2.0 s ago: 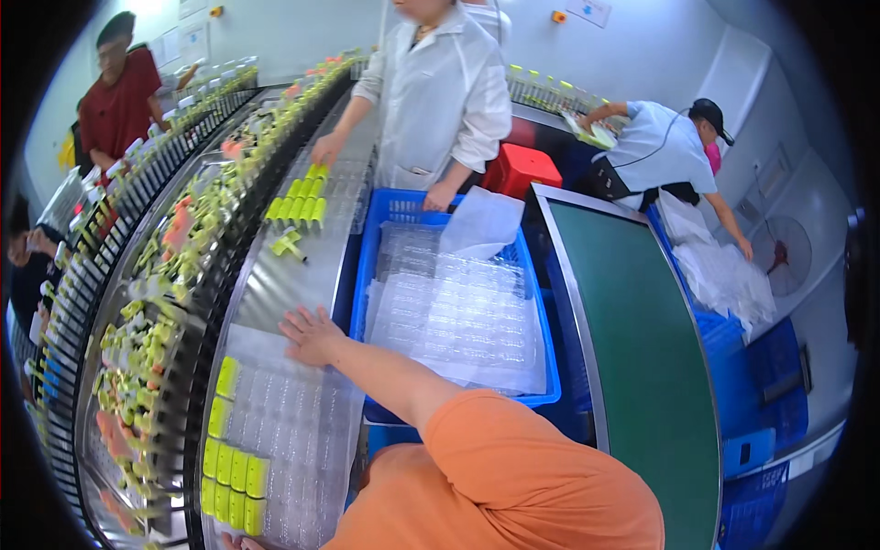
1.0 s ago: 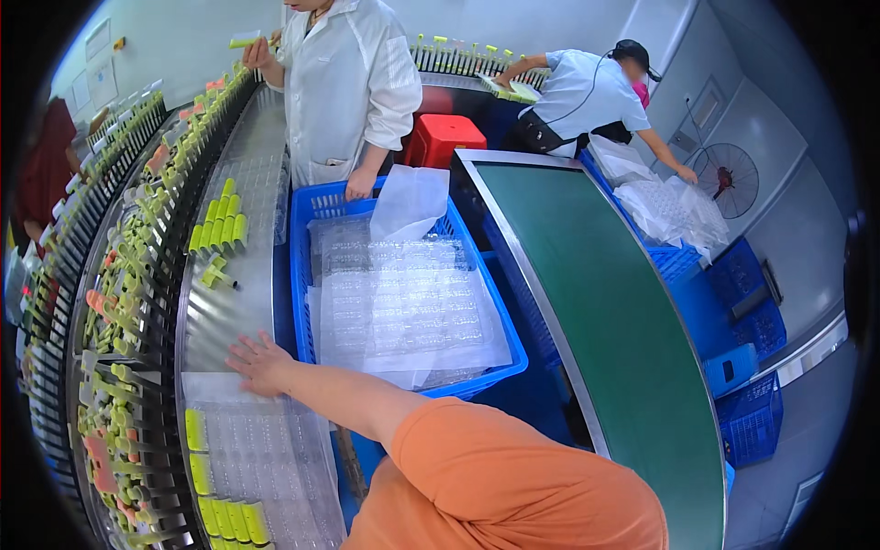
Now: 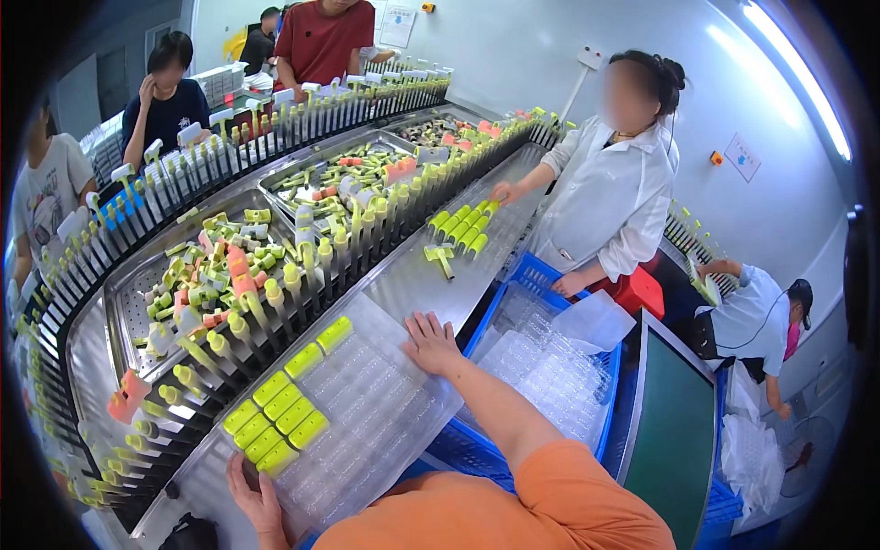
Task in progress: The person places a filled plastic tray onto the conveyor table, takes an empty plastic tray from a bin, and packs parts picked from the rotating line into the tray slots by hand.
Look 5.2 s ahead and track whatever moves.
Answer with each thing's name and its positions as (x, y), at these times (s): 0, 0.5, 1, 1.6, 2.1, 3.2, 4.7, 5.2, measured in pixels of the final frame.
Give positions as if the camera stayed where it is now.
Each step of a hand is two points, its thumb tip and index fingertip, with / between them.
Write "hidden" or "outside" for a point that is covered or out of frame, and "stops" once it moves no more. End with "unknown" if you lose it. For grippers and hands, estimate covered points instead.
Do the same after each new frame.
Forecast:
lime green plastic part: hidden hidden hidden hidden hidden hidden (430, 163) (380, 183)
left hand: (262, 476)/(241, 457) (262, 475)/(240, 456) (254, 473)/(238, 456) (257, 485)/(238, 469) (259, 476)/(240, 459) (260, 476)/(242, 462) (230, 465)/(220, 452) (211, 450)/(206, 438)

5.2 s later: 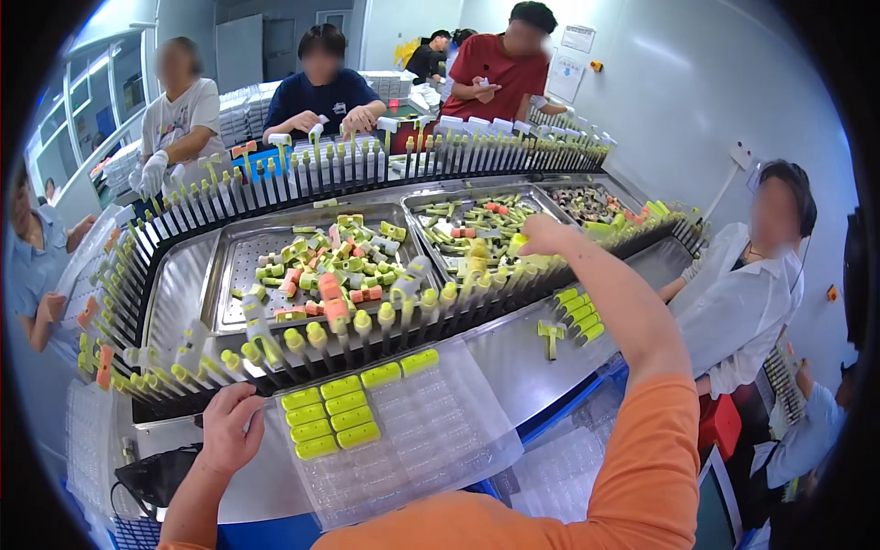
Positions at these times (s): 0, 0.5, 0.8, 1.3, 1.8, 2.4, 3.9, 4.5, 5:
lime green plastic part: (517, 245) (450, 384) (488, 418) (485, 393) (420, 373) stops
lime green plastic part: hidden hidden (548, 243) (506, 266) (406, 391) (395, 402) stops
lime green plastic part: hidden (611, 232) (611, 232) (611, 232) (611, 232) (611, 232) (323, 457) stops
lime green plastic part: hidden hidden hidden hidden (585, 224) (553, 232) (368, 286) (384, 384) (384, 389)
lime green plastic part: hidden hidden hidden hidden hidden hidden (447, 259) (373, 284) (288, 322)
left hand: (258, 414)/(259, 404) (512, 256)/(510, 234) (548, 254)/(532, 244) (485, 265)/(488, 258) (396, 406)/(397, 388) (401, 378)/(409, 362) (329, 473)/(331, 453) (351, 294)/(369, 279) (276, 339)/(277, 317)
right hand: (521, 257)/(533, 245) (455, 392)/(450, 376) (486, 432)/(484, 408) (484, 407)/(483, 386) (433, 386)/(420, 371) (552, 248)/(563, 229) (393, 294)/(385, 279) (402, 389)/(392, 369) (476, 326)/(470, 314)

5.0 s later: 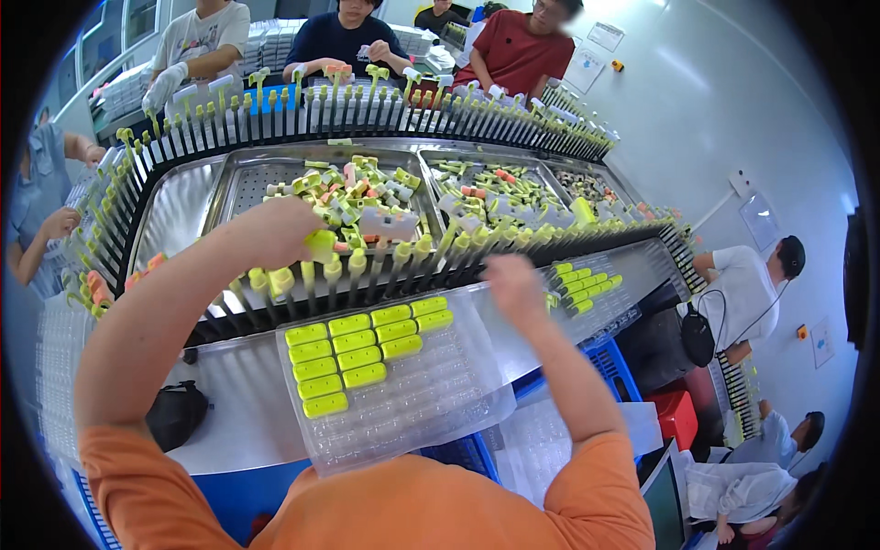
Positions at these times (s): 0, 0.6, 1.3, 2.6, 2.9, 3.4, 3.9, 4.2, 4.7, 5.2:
lime green plastic part: (320, 245) (342, 420) stops
lime green plastic part: (583, 210) (539, 203) (379, 386) stops
left hand: (304, 261)/(307, 239) (330, 435)/(332, 412) (330, 417)/(327, 389) (294, 386)/(289, 363) (271, 377)/(266, 361) (298, 387)/(295, 369) (297, 390)/(294, 369) (297, 388)/(297, 360) (285, 382)/(282, 363) (290, 384)/(286, 370)
right hand: (496, 277)/(492, 265) (539, 211)/(553, 207) (401, 392)/(389, 371) (469, 355)/(470, 342) (481, 354)/(478, 343) (485, 349)/(479, 342) (486, 350)/(482, 346) (485, 354)/(488, 338) (471, 350)/(475, 336) (488, 336)/(482, 334)

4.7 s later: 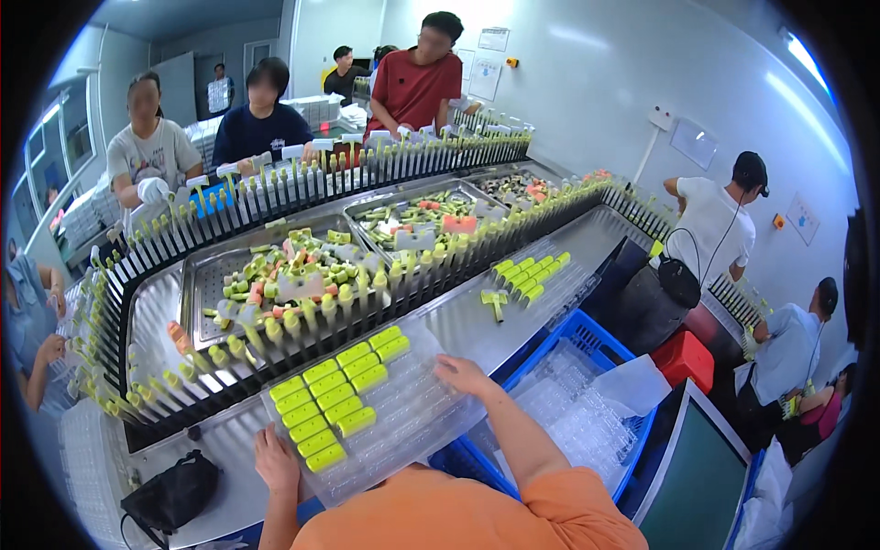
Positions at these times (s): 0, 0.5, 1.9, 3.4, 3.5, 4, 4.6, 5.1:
left hand: (280, 442)/(273, 425) (285, 443)/(278, 431) (293, 445)/(286, 434) (276, 444)/(272, 434) (277, 444)/(273, 435) (274, 446)/(271, 437) (270, 444)/(267, 435) (362, 422)/(358, 411)
right hand: (437, 369)/(440, 357) (451, 352)/(446, 352) (471, 342)/(469, 340) (455, 350)/(455, 345) stops

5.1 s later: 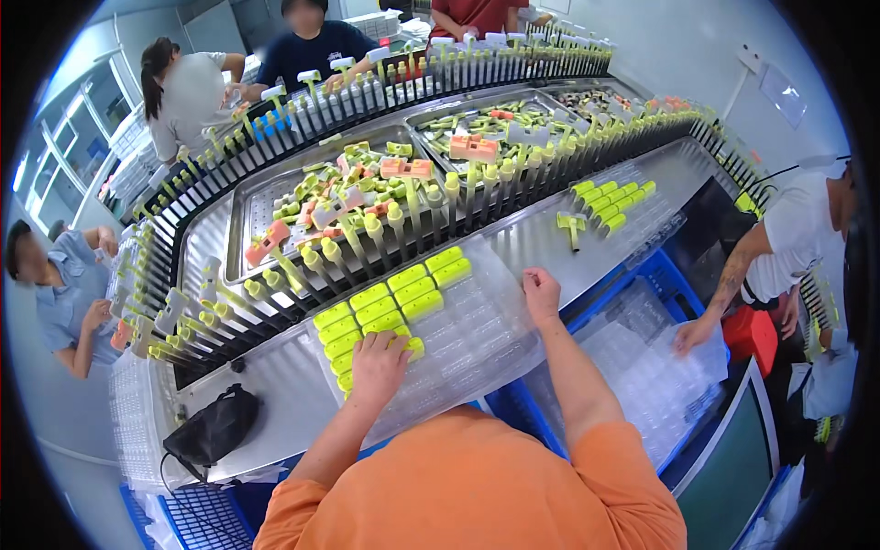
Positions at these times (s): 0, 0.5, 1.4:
left hand: (407, 357)/(404, 345) (391, 371)/(387, 357) (323, 358)/(308, 337)

